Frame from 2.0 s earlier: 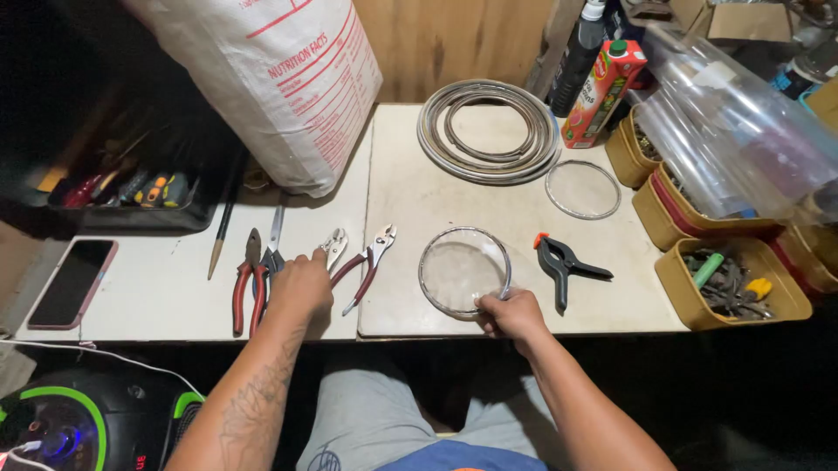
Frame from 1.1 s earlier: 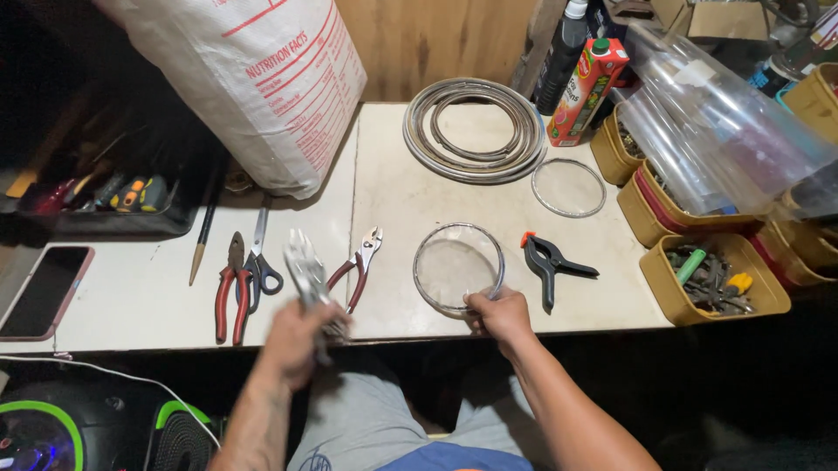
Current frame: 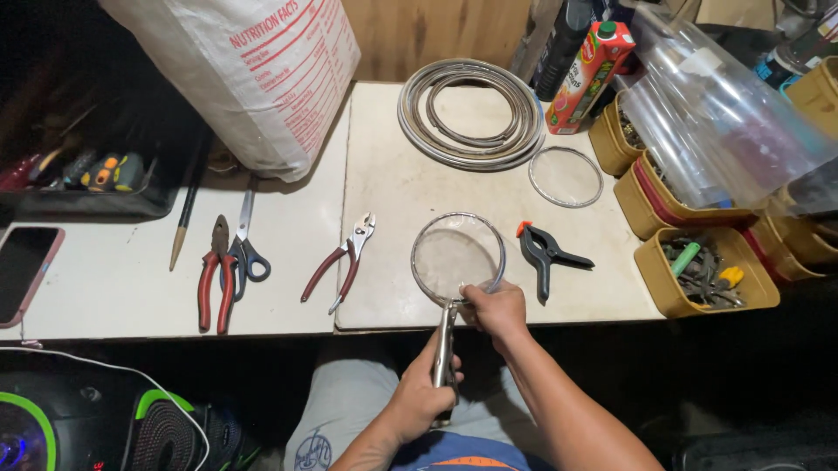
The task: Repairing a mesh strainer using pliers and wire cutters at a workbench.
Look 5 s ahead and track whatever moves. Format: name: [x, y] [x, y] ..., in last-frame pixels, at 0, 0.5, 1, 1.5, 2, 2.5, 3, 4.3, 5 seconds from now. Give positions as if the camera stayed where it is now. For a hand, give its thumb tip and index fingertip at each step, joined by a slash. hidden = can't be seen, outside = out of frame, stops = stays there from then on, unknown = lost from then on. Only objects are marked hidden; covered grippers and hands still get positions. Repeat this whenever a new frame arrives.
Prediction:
metal strainer ring with clear film: [458, 259] [457, 260] [458, 260] [460, 262] [459, 265] [456, 280] stops
silver locking pliers: [445, 351] [455, 345] [458, 343] [460, 342] [458, 343] [441, 363] [441, 369] [445, 385] [446, 376]
left hand: [447, 396]/[451, 321] [459, 390]/[461, 318] [468, 384]/[464, 318] [469, 387]/[469, 321] [465, 384]/[470, 321] [448, 402]/[449, 339] [438, 415]/[450, 342] [444, 459]/[461, 406] [447, 436]/[460, 392]
right hand: [461, 287]/[477, 296] [463, 286]/[473, 296] [462, 287]/[472, 298] [463, 288]/[472, 298] [461, 290]/[468, 307] [464, 340]/[461, 350] [459, 330]/[459, 340] [465, 315]/[477, 340] [464, 315]/[478, 342]

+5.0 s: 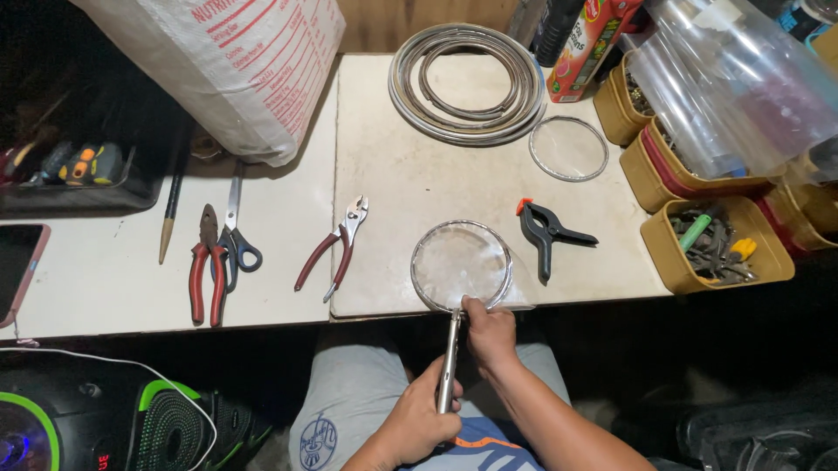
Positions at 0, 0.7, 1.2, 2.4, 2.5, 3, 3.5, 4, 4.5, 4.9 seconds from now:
metal strainer ring with clear film: [461, 267] [461, 267] [461, 267] [446, 258] [446, 259] [450, 260] [450, 258] [449, 264] stops
silver locking pliers: [449, 362] [449, 363] [452, 361] [438, 343] [437, 343] [440, 336] [441, 332] [444, 337] [445, 344] [441, 339]
slip-joint pliers with dark red handles: [340, 237] [340, 237] [340, 237] [340, 237] [340, 237] [349, 236] [357, 263] [398, 339] stops
left hand: [451, 423]/[464, 377] [452, 419]/[459, 388] [454, 413]/[460, 388] [442, 372]/[441, 374] [441, 374]/[445, 369] [367, 275]/[333, 235] [367, 293]/[351, 306] [384, 382]/[409, 358] [382, 373]/[400, 371] [390, 371]/[385, 380]
right hand: [467, 298]/[482, 324] [466, 299]/[474, 324] [466, 301]/[470, 321] [427, 413]/[399, 412] [421, 413]/[396, 411] [401, 405]/[411, 409] [396, 410]/[416, 412] [404, 416]/[434, 419] [407, 420]/[433, 429] [400, 421]/[424, 420]

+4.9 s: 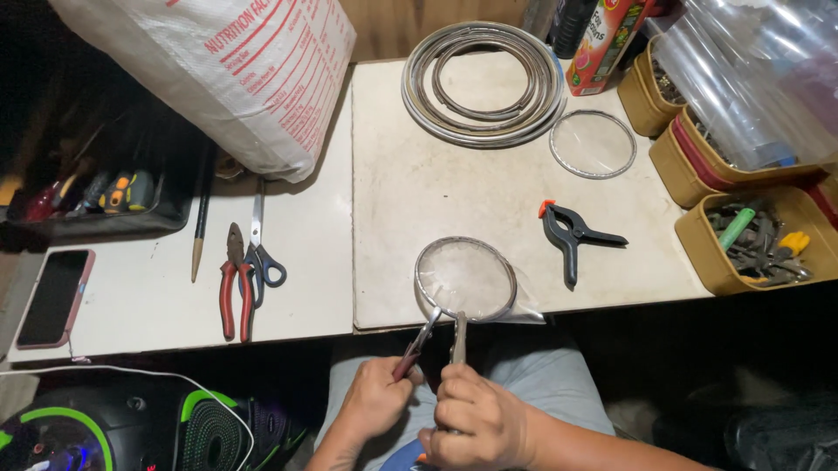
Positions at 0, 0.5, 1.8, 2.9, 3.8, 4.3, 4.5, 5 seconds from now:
slip-joint pliers with dark red handles: [416, 347] [425, 346] [436, 345] [412, 352] [417, 356] stops
left hand: [412, 380]/[408, 389] [414, 380]/[435, 365] [428, 377]/[426, 389] [408, 381]/[392, 388] [412, 386]/[400, 393] [412, 393]/[411, 397] [429, 382]/[415, 397] [418, 389]/[406, 397]
right hand: [418, 439]/[443, 436] [415, 433]/[441, 432] [420, 425]/[447, 422] [423, 450]/[445, 453] [422, 451]/[446, 452] [423, 439]/[442, 444] [421, 439]/[439, 446] [420, 454]/[433, 447]

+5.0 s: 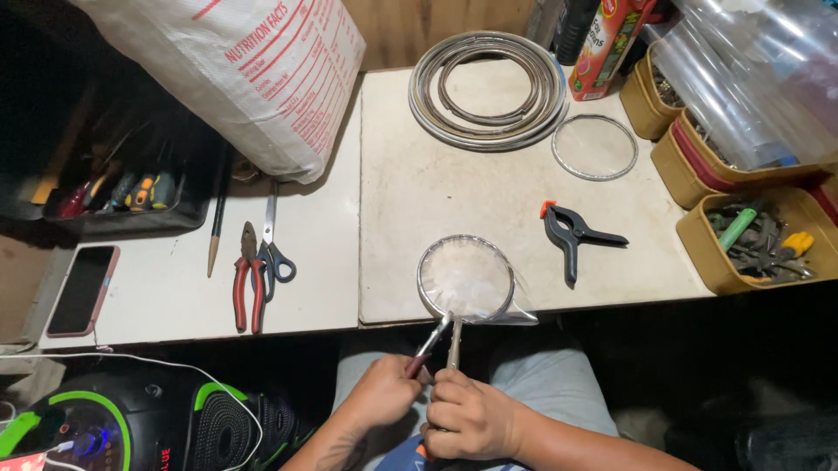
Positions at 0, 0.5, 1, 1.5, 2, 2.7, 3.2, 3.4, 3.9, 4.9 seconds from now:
metal strainer ring with clear film: [465, 279] [466, 279] [466, 275] [459, 248] [459, 251] [459, 251] [463, 254] [464, 274] [464, 258] [461, 259]
silver locking pliers: [453, 357] [452, 361] [453, 355] [437, 319] [434, 338] [327, 252] [319, 270] stops
slip-joint pliers with dark red handles: [426, 351] [413, 347] [390, 333] [359, 259] stops
left hand: [420, 383]/[409, 389] [414, 376]/[400, 386] [379, 369]/[372, 376] [410, 303]/[413, 332] [431, 350]/[444, 357] [351, 287]/[337, 257] [439, 309]/[447, 309] [437, 291]/[442, 293] [428, 284]/[422, 285] [480, 288]/[478, 283]
right hand: [419, 438]/[432, 433] [421, 439]/[436, 435] [426, 433]/[433, 425] [414, 391]/[391, 371] [426, 414]/[394, 409] [528, 286]/[539, 274] [517, 276]/[519, 280] [517, 297]/[523, 295] [487, 297]/[492, 270] [491, 291]/[499, 272]

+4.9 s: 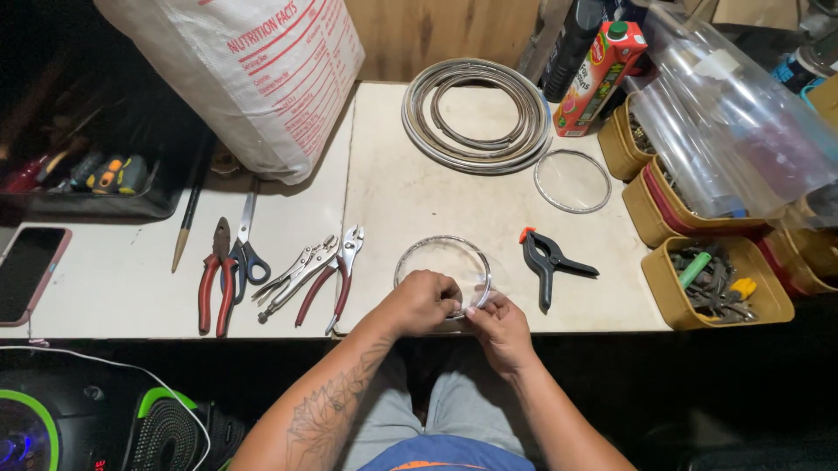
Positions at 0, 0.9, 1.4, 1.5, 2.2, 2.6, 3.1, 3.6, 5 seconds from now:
metal strainer ring with clear film: [443, 276] [439, 279] [438, 280] [440, 278] [443, 273] [445, 265] [450, 264] [455, 262] [459, 266]
silver locking pliers: [299, 273] [299, 273] [299, 273] [299, 273] [299, 273] [299, 273] [308, 265] [307, 261] [434, 354]
left hand: [458, 306]/[457, 302] [450, 323]/[445, 315] [452, 319]/[444, 315] [452, 321]/[443, 314] [448, 306]/[440, 301] [443, 301]/[440, 292] [341, 298]/[320, 283] [298, 287]/[292, 266] [434, 404]/[438, 323]
right hand: [467, 310]/[477, 292] [463, 315]/[475, 302] [463, 313]/[474, 304] [461, 312]/[471, 304] [447, 312]/[457, 308] [448, 304]/[462, 306] [452, 303]/[461, 305] [455, 297]/[466, 304] [461, 292]/[474, 305]

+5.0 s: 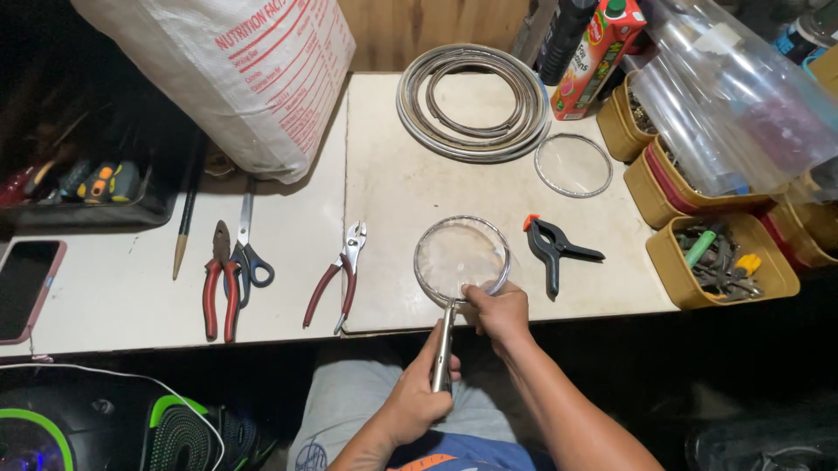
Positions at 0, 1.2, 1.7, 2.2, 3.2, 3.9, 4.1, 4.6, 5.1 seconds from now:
metal strainer ring with clear film: [462, 259] [463, 261] [460, 272] [461, 275] [462, 276] [455, 277] [455, 275] [452, 277] [461, 283]
left hand: [445, 399]/[443, 318] [466, 390]/[459, 316] [456, 403]/[449, 333] [450, 414]/[457, 387] [456, 407]/[461, 391] [452, 389]/[449, 397] [452, 376]/[442, 392] [415, 321]/[402, 350] [348, 297]/[343, 299]
right hand: [464, 285]/[478, 298] [464, 286]/[476, 297] [467, 311]/[466, 318] [463, 310]/[470, 328] [465, 310]/[470, 329] [470, 379]/[478, 350] [419, 463]/[413, 419] [414, 424]/[414, 420] [421, 426]/[423, 426]

